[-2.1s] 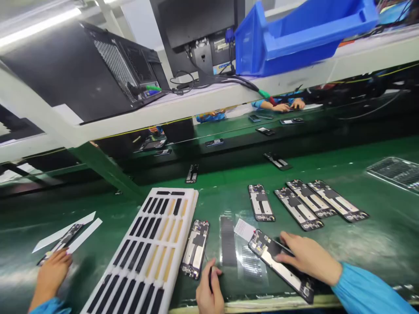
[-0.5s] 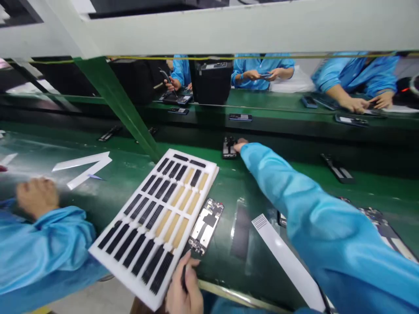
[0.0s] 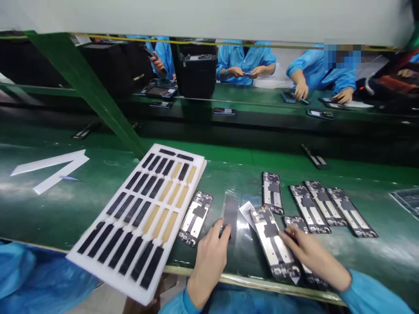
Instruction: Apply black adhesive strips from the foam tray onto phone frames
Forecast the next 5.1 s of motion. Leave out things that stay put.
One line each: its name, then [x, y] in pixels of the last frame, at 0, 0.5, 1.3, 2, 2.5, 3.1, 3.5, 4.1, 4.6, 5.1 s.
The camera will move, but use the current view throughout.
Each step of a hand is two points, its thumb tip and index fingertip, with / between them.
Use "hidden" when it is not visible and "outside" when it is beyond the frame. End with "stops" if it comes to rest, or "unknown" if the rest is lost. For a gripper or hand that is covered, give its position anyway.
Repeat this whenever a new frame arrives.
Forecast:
black and silver phone frame: [273, 242] [268, 252] stops
black tweezers: hidden [265, 202] [272, 205] [269, 215] [285, 210] [277, 211] [287, 194] [274, 185] [282, 186] [297, 205]
flat black strip piece: [223, 230] [231, 205] [230, 207] [239, 213] [224, 208] [234, 213] [237, 206] [240, 196] [243, 187] [265, 202]
left hand: [218, 239]/[229, 226] [222, 217]/[235, 202] [233, 206]/[237, 203] [245, 210]/[247, 206] [225, 202]/[227, 198] [236, 227]/[251, 211] [230, 214]/[245, 200] [240, 196]/[252, 187] [248, 189]/[250, 186] [274, 203]/[274, 204]
right hand: [278, 229]/[286, 240] [278, 193]/[261, 204] [268, 199]/[258, 201] [265, 210]/[254, 209] [279, 204]/[269, 206] [275, 204]/[268, 211] [284, 188]/[276, 192] [275, 179]/[268, 184] [282, 181]/[273, 183] [294, 199]/[281, 199]

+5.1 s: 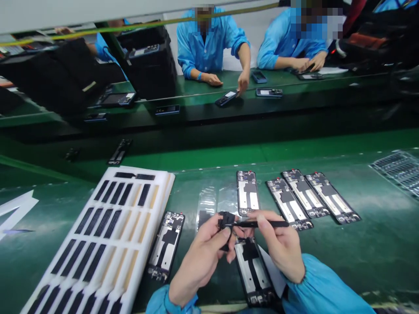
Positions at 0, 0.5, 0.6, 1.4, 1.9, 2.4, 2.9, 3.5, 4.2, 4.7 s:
black tweezers: [262, 224] [269, 239] [271, 243] [250, 220] [251, 218] [248, 217] [255, 217] [257, 234] [264, 235] hidden
flat black strip piece: [227, 227] [228, 238] [229, 240] hidden hidden hidden hidden [208, 247] [222, 262] [270, 294]
left hand: [235, 229]/[238, 225] [234, 237]/[242, 242] [234, 240]/[243, 245] [205, 256]/[223, 229] [214, 243]/[229, 221] [213, 243]/[228, 221] [214, 245]/[228, 220] [208, 253]/[214, 243] [216, 270]/[226, 250] [263, 308]/[272, 291]
right hand: [258, 218]/[246, 217] [262, 232]/[251, 229] [263, 238]/[251, 234] [247, 217]/[240, 220] [248, 217]/[242, 218] [244, 216]/[237, 217] [250, 213]/[242, 203] [251, 227]/[244, 213] [259, 225]/[251, 220] outside/[287, 298]

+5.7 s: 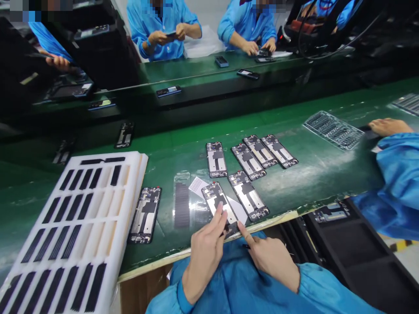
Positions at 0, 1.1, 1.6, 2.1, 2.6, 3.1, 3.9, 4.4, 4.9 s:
black and silver phone frame: [220, 208] [181, 131] [207, 101] stops
black and silver phone frame: [125, 134] [125, 134] [163, 165] [208, 203] [219, 218] stops
black tweezers: hidden hidden hidden hidden hidden [195, 178] [194, 183] [194, 186] [197, 188]
flat black strip piece: hidden [161, 249] [163, 246] [164, 243] [176, 203] [181, 194] [171, 202] [171, 206] [171, 206]
left hand: [223, 232]/[231, 214] [161, 244]/[165, 231] unknown
right hand: [253, 246]/[238, 226] [183, 120]/[184, 125] unknown

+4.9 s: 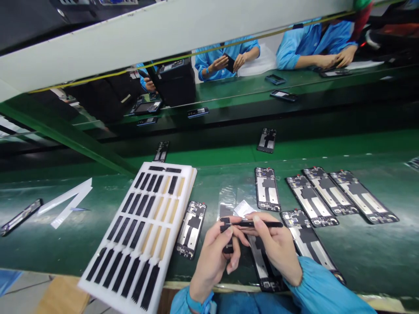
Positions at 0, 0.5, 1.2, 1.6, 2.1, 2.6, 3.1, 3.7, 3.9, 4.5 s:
black tweezers: [258, 224] [302, 194] [265, 183] [262, 184] [273, 190] [274, 205] [287, 220] [266, 208] [270, 208] [272, 209]
flat black strip piece: [227, 234] [205, 219] hidden hidden [237, 194] [244, 208] [250, 222] [240, 217] [238, 216] [232, 213]
left hand: [231, 226]/[240, 220] [209, 211]/[212, 204] [232, 199]/[244, 187] [232, 201]/[244, 186] [243, 195]/[245, 192] [253, 207]/[256, 204] [251, 216]/[256, 206] [222, 234]/[242, 211] [230, 226]/[247, 210] [234, 223]/[249, 210]
right hand: [254, 218]/[245, 219] [288, 187]/[279, 189] [264, 177]/[259, 182] [261, 180]/[257, 184] [269, 185]/[261, 188] [269, 200]/[258, 201] [290, 208]/[275, 210] [264, 204]/[258, 207] [266, 204]/[261, 207] [268, 206]/[261, 208]

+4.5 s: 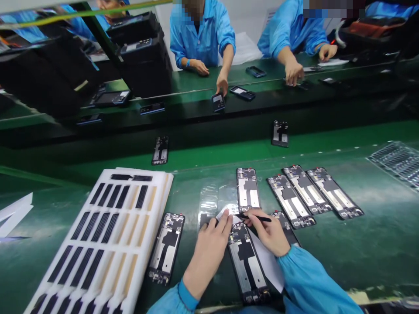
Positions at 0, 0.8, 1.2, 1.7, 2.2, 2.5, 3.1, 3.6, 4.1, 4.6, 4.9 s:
black tweezers: [254, 217] [255, 216] [254, 220] [252, 210] [253, 211] [253, 213] [251, 209] [253, 206] [250, 228] [249, 229] [249, 231]
flat black strip piece: [213, 222] [214, 222] [211, 223] hidden hidden hidden hidden hidden [207, 236] [204, 254] [205, 257]
left hand: [215, 234]/[231, 217] [213, 237]/[231, 217] [213, 236]/[231, 216] [213, 235]/[231, 216] [213, 237]/[231, 216] [213, 236]/[231, 216] [214, 237]/[231, 216] [214, 238]/[232, 215] [205, 242]/[204, 218] [204, 258]/[203, 242] [205, 260]/[204, 247]
right hand: [250, 215]/[243, 216] [251, 215]/[244, 215] [249, 217]/[240, 218] [247, 207]/[239, 208] [249, 208]/[241, 209] [249, 211]/[242, 215] [246, 207]/[239, 213] [248, 203]/[240, 205] [248, 224]/[239, 223] [244, 226]/[237, 226] [244, 228]/[236, 230]

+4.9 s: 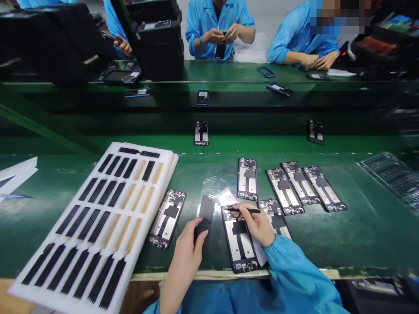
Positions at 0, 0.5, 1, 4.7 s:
black tweezers: [245, 210] [332, 273] hidden hidden
flat black strip piece: [202, 229] [246, 263] [247, 259] hidden
left hand: [203, 230]/[202, 221] [244, 271]/[246, 256] [250, 270]/[254, 257] [145, 181]/[147, 174]
right hand: [241, 207]/[233, 209] [318, 259]/[302, 234] [268, 292]/[250, 260] [222, 157]/[226, 158]

